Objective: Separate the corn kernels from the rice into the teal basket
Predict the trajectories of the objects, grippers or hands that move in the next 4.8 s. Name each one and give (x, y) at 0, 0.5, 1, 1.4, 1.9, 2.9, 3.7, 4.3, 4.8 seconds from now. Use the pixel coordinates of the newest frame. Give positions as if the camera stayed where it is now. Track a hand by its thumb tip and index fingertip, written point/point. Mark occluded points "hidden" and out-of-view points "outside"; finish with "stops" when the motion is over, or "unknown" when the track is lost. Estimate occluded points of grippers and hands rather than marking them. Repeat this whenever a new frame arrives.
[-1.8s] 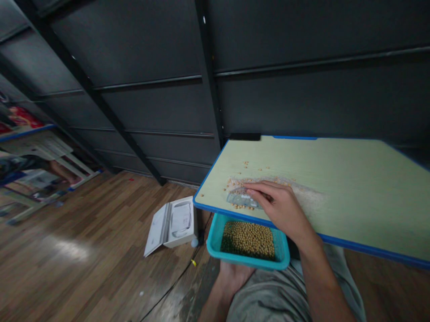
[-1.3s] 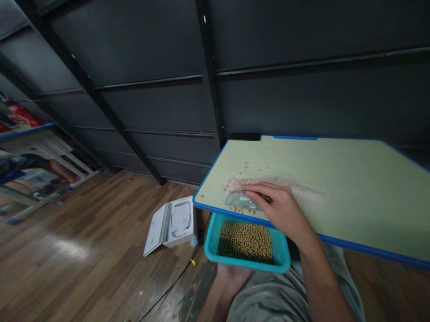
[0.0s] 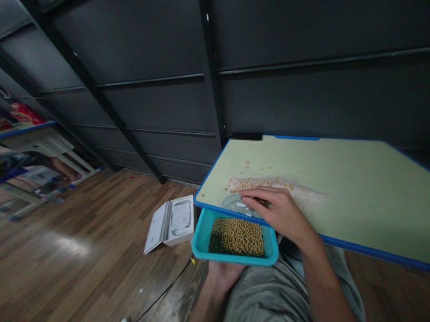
teal plastic basket: (235, 238) (227, 235) (208, 228) (210, 227) (209, 228) (235, 245) (260, 251) (256, 247) (258, 246)
clear plastic protractor: (239, 206) (242, 191) (228, 184) (216, 186) (210, 191) (248, 191) (312, 218) (294, 198) (291, 209)
left hand: (226, 233)/(233, 220) (212, 233)/(225, 221) (198, 225)/(211, 224) (197, 225)/(209, 225) (196, 225)/(210, 226) (223, 238)/(234, 234) (247, 237)/(258, 234) (246, 234)/(256, 226) (251, 234)/(258, 222)
right hand: (247, 200)/(237, 198) (252, 188)/(243, 184) (230, 178)/(226, 176) (219, 180)/(215, 178) (213, 184)/(207, 182) (255, 188)/(246, 185) (320, 211)/(310, 206) (303, 190)/(293, 188) (299, 202)/(288, 198)

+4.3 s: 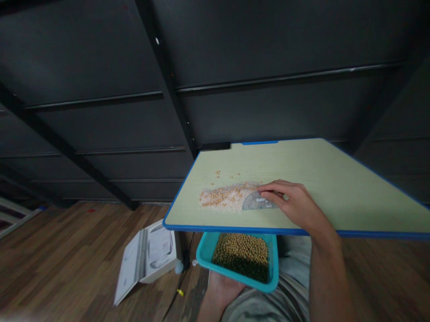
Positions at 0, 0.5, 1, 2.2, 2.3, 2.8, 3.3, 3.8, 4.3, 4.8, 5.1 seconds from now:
clear plastic protractor: (259, 202) (257, 214) (253, 200) (265, 180) (264, 181) (261, 185) (259, 187) (258, 189) (258, 191) stops
right hand: (265, 193)/(257, 193) (262, 205)/(253, 204) (261, 193)/(253, 192) (273, 177)/(271, 172) (272, 178)/(269, 173) (268, 181)/(263, 177) (266, 182)/(261, 178) (266, 184)/(260, 180) (266, 185)/(260, 182) (264, 186)/(258, 184) (265, 187)/(258, 185)

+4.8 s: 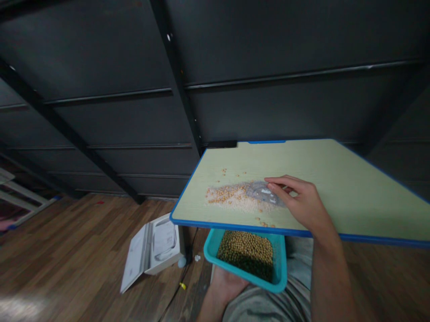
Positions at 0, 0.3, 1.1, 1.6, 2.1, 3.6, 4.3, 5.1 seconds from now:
clear plastic protractor: (263, 191) (264, 193) (257, 203) (255, 208) (255, 212) (253, 216) (254, 203) (244, 208)
right hand: (272, 185)/(265, 183) (272, 186)/(266, 184) (262, 197)/(255, 196) (260, 200)/(253, 199) (258, 203)/(252, 202) (257, 207)/(250, 205) (260, 197)/(254, 196) (250, 202)/(242, 201)

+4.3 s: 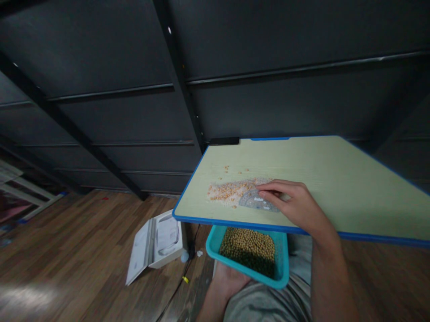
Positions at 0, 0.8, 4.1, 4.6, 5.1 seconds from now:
teal plastic basket: (248, 252) (248, 252) hidden hidden (234, 253)
clear plastic protractor: (257, 200) (246, 205) (225, 174) (229, 177) (230, 177)
right hand: (262, 194)/(256, 193) (252, 199)/(244, 198) (223, 170)/(219, 169) (229, 174)/(224, 173) (230, 173)/(226, 173)

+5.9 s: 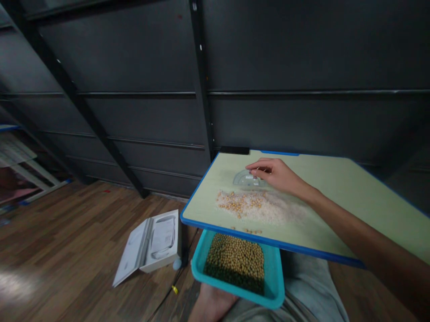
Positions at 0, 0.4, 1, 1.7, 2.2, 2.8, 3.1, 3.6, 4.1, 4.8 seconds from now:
clear plastic protractor: (249, 180) (256, 174) (251, 186) (253, 189) (253, 196) (266, 200) (261, 208) (244, 217) (243, 220) (243, 220)
loose yellow kernels: (237, 204) (237, 204) (237, 204) (237, 205) (238, 207) (241, 209) (252, 225) (250, 229) stops
left hand: (222, 253)/(233, 242) (224, 253)/(235, 242) (231, 251)/(240, 248) (231, 256)/(239, 242) (231, 258)/(238, 243) (230, 253)/(243, 247) (231, 252)/(242, 243) (232, 247)/(242, 235) stops
right hand: (252, 172)/(244, 170) (258, 170)/(253, 168) (253, 180)/(247, 179) (256, 182)/(248, 182) (259, 189)/(249, 187) (276, 194)/(266, 187) (272, 204)/(260, 196) (253, 211)/(241, 205) (251, 213)/(240, 207) (250, 213)/(239, 208)

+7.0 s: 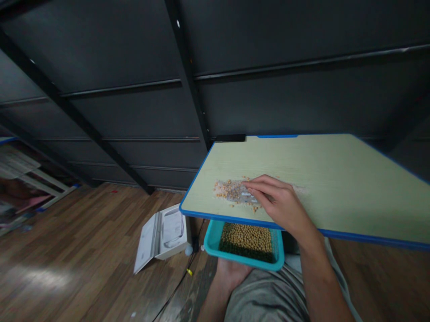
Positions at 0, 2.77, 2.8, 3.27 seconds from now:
clear plastic protractor: (243, 193) (229, 208) (229, 208) (218, 204)
right hand: (253, 191)/(240, 187) (237, 203)/(223, 199) (237, 203)/(223, 199) (225, 201)/(214, 196)

